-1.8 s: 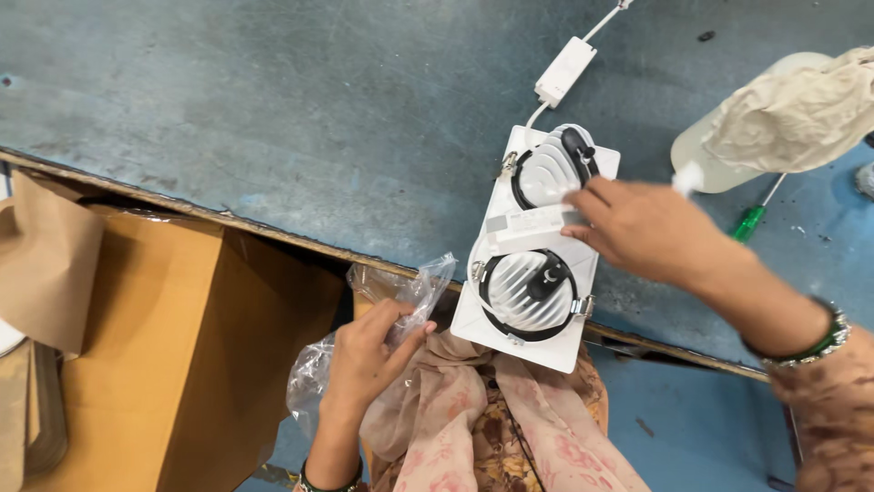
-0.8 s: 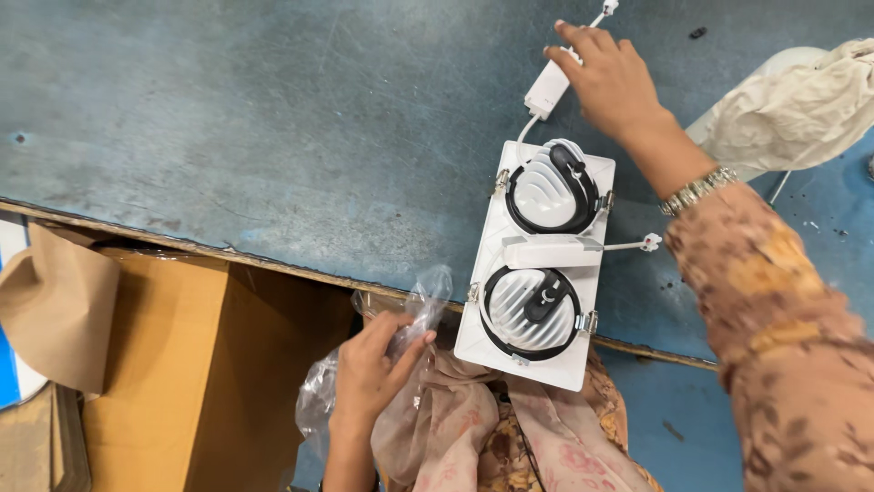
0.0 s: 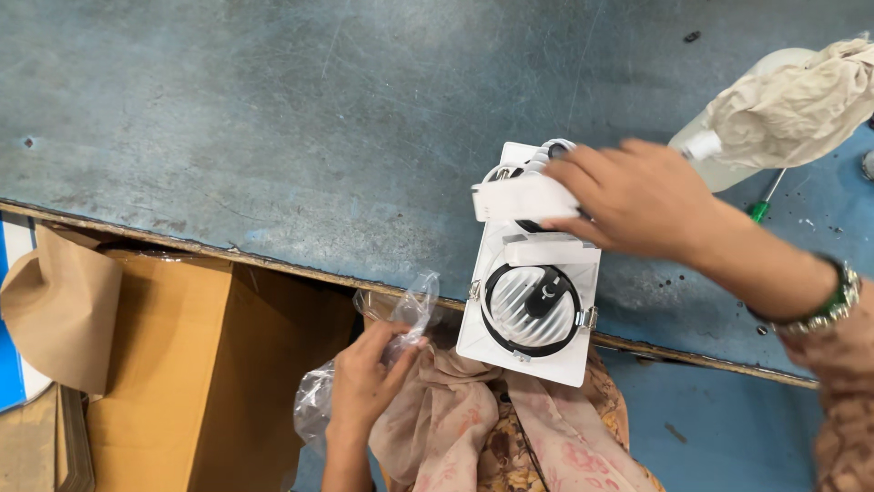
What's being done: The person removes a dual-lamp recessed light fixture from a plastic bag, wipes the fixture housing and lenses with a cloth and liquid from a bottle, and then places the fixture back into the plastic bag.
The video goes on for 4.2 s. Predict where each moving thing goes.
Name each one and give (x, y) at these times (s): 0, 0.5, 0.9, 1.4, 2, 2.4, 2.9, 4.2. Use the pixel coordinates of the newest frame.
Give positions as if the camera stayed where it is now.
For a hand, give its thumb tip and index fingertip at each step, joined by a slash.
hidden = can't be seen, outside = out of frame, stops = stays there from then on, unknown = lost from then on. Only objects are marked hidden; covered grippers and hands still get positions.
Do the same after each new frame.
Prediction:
clear plastic bag: (363, 353) (366, 359) (387, 342) (398, 233) (409, 205) (368, 197) (424, 230) (356, 121)
left hand: (422, 342)/(406, 328) (420, 341)/(402, 329) (448, 344)/(449, 315) (445, 314)/(400, 273) (461, 278)/(447, 250) (402, 308)/(426, 299) (445, 327)/(419, 286) (344, 210)/(366, 189)
right hand: (549, 222)/(550, 169) (595, 264)/(593, 218) (527, 299)/(524, 221) (568, 234)/(571, 220) (522, 268)/(530, 259) (534, 267)/(605, 178) (520, 218)/(526, 203) (542, 146)/(520, 133)

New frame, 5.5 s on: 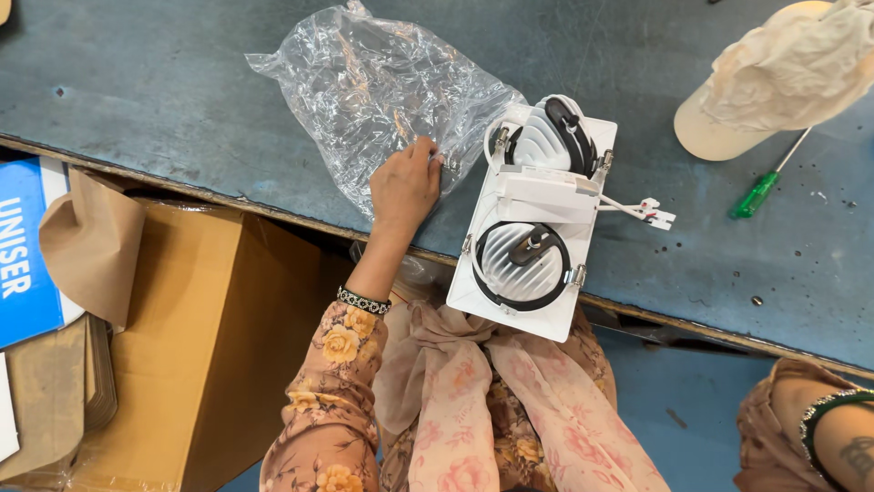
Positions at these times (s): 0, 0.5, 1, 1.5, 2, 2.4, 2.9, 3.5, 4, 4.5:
white dual-lamp light fixture with wired drivers: (534, 219) (534, 219) (534, 219) (534, 218) (577, 247) (626, 261) (529, 249) (486, 251) (483, 235) (475, 226)
clear plastic bag: (386, 104) (385, 103) (386, 99) (384, 99) (396, 98) (399, 96) (391, 103) (348, 103) (378, 57) (391, 66)
left hand: (439, 156)/(431, 151) (439, 158)/(431, 154) (441, 154)/(433, 147) (457, 170)/(450, 147) (443, 159)/(435, 152) (433, 132)/(428, 131) (469, 102)/(464, 105) (427, 129)/(425, 130) (451, 203)/(449, 173) (388, 262)/(390, 217)
right hand: (645, 434)/(632, 415) (584, 466)/(585, 449) (507, 365)/(490, 374) (526, 325)/(525, 303) (620, 353)/(617, 317) (687, 385)/(687, 321) (605, 355)/(589, 304) (560, 340)/(536, 299) (532, 323)/(524, 290) (530, 316)/(524, 285)

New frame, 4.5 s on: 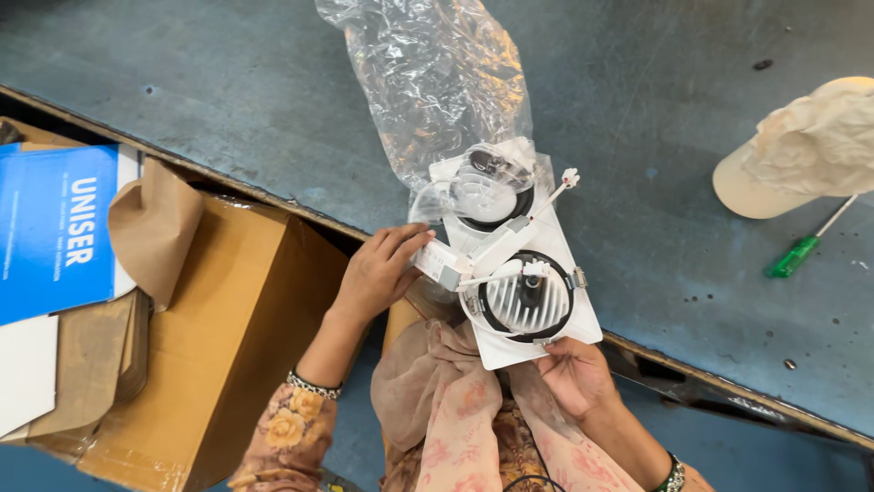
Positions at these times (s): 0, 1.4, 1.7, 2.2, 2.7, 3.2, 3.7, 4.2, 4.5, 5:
white dual-lamp light fixture with wired drivers: (508, 250) (504, 243) (489, 248) (489, 207) (474, 233) (471, 230) (487, 223) (484, 213) (474, 213) (473, 209)
clear plastic bag: (444, 96) (417, 115) (393, 114) (405, 126) (400, 147) (409, 138) (451, 155) (447, 161) (445, 184) (457, 175)
left hand: (422, 275)/(429, 233) (447, 241)/(447, 231) (406, 250)/(400, 239) (443, 262)/(436, 247) (483, 198)/(466, 168) (553, 164)/(553, 157) (441, 219)/(440, 190) (455, 230)/(450, 226) (434, 297)/(430, 294) (416, 269)/(411, 263)
right hand: (553, 345)/(550, 313) (543, 338)/(545, 309) (545, 337)/(536, 307) (538, 301)/(529, 274) (510, 317)/(509, 294) (499, 323)/(496, 297) (518, 316)/(509, 292) (518, 303)/(509, 279) (517, 301)/(512, 284) (516, 299)/(508, 273)

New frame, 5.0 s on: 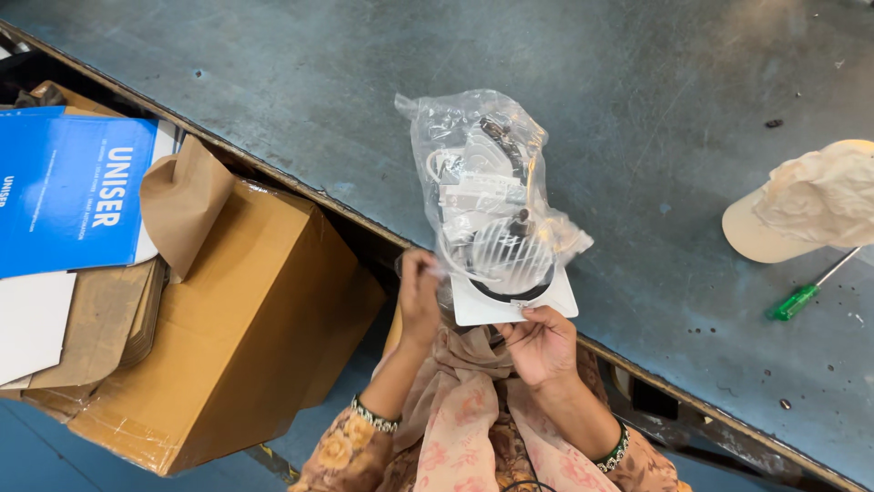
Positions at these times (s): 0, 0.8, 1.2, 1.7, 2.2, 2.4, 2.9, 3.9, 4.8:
white dual-lamp light fixture with wired drivers: (498, 221) (497, 207) (502, 218) (496, 211) (496, 225) (498, 219) (509, 209) (492, 197) (483, 219)
clear plastic bag: (486, 189) (481, 196) (497, 210) (488, 183) (490, 182) (493, 191) (506, 198) (493, 192) (487, 219)
left hand: (436, 272)/(431, 265) (502, 314)/(506, 297) (474, 321)/(483, 329) (534, 300)/(554, 262) (572, 182)/(571, 178) (618, 237)/(620, 235) (536, 282)/(557, 247) (468, 289)/(473, 285) (427, 302)/(441, 319)
right hand: (529, 311)/(523, 285) (534, 296)/(522, 269) (521, 300)/(520, 272) (514, 295)/(521, 264) (513, 301)/(516, 272) (518, 303)/(521, 272) (538, 293)/(534, 267) (499, 289)/(492, 271) (567, 283)/(581, 297)

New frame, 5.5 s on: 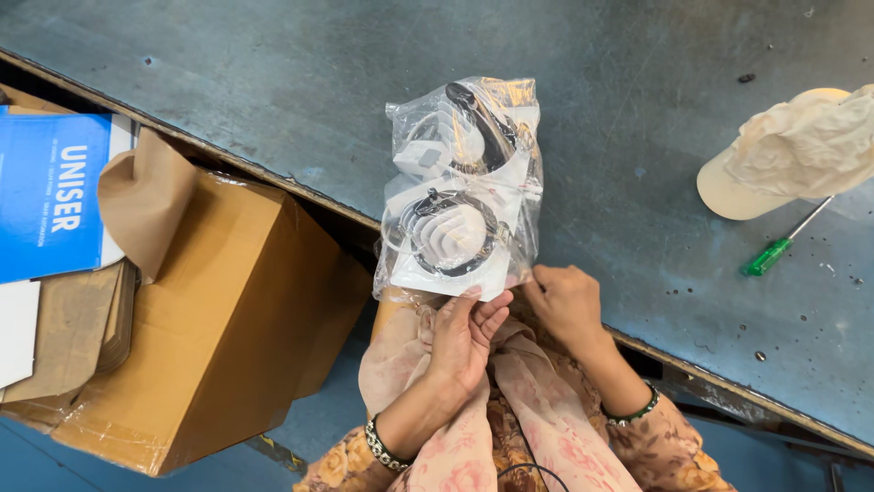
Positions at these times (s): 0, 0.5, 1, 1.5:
white dual-lamp light fixture with wired drivers: (460, 194) (493, 193) (487, 194) (459, 197)
clear plastic bag: (460, 189) (493, 192) (487, 190) (465, 193)
left hand: (471, 290)/(484, 287) (458, 280)/(464, 281) (417, 244)/(419, 229) (383, 239)/(384, 224)
right hand: (527, 278)/(543, 289) (509, 315)/(512, 314) (585, 127)/(588, 130) (587, 176)/(586, 184)

